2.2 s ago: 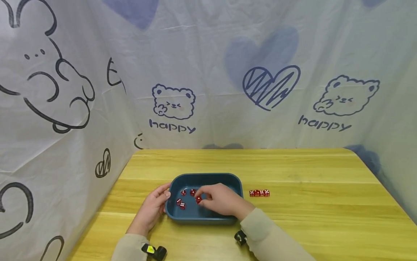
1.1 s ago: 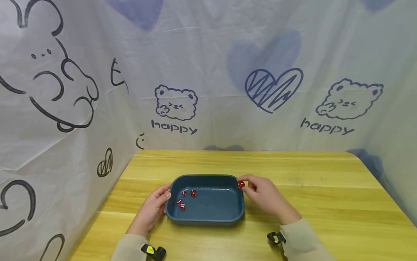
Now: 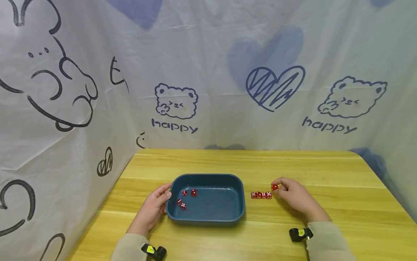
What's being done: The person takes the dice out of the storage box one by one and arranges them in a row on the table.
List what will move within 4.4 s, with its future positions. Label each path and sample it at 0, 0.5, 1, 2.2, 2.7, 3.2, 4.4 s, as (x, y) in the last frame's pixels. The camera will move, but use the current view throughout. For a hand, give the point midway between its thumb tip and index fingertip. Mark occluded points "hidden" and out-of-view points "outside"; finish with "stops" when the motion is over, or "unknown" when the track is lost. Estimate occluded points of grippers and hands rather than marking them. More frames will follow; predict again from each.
red die with white dots: (275, 187) (275, 191) (273, 193) (273, 194) hidden hidden (274, 195)
right hand: (269, 184) (268, 188) (267, 190) (266, 189) (262, 183) (249, 183) (218, 185)

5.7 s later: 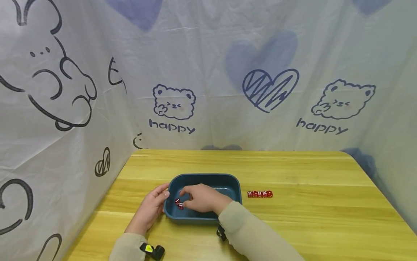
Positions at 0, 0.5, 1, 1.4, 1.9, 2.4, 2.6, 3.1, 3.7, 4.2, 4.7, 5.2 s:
red die with white dots: (180, 206) (180, 206) (183, 210) (184, 215) (185, 216) (184, 214) (184, 212) (187, 206) (202, 194) (221, 188) (244, 184) (257, 184)
right hand: (182, 196) (181, 203) (183, 207) (184, 212) (184, 214) (184, 210) (183, 208) (185, 203) (199, 191) (216, 186) (239, 181) (250, 181)

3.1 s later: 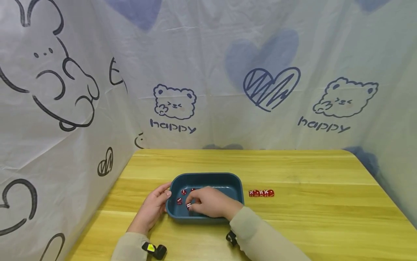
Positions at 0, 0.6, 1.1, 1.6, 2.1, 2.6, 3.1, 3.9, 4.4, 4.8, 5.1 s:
red die with white dots: (189, 206) (204, 194) (223, 188) (245, 183) (258, 183) (274, 184) (277, 189) (276, 191) stops
right hand: (187, 203) (201, 191) (218, 186) (240, 181) (252, 180) (268, 181) (270, 185) (269, 188) (269, 187) (269, 184) (268, 182)

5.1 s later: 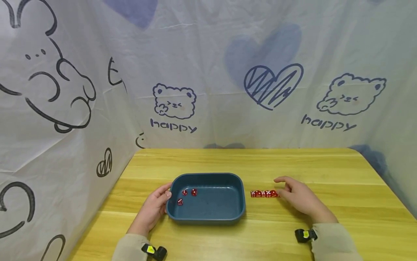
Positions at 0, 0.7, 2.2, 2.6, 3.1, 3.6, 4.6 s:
right hand: (270, 182) (250, 183) (207, 183) (198, 184) (194, 186) (194, 185) (195, 191)

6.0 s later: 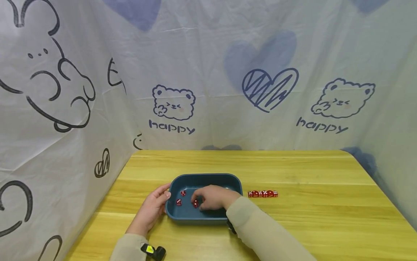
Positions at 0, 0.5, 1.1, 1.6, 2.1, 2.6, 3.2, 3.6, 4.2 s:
red die with white dots: (195, 204) (198, 207) (195, 202) (192, 193) (196, 190) (210, 187) (239, 184) (258, 182) (278, 184)
right hand: (196, 202) (197, 204) (194, 200) (191, 191) (194, 189) (206, 186) (234, 182) (252, 180) (271, 181)

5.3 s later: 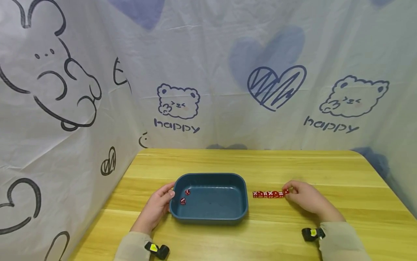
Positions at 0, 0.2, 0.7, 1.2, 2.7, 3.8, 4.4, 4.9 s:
right hand: (278, 189) (278, 191) (277, 191) (276, 188) (248, 186) (220, 187) (205, 186) (195, 191)

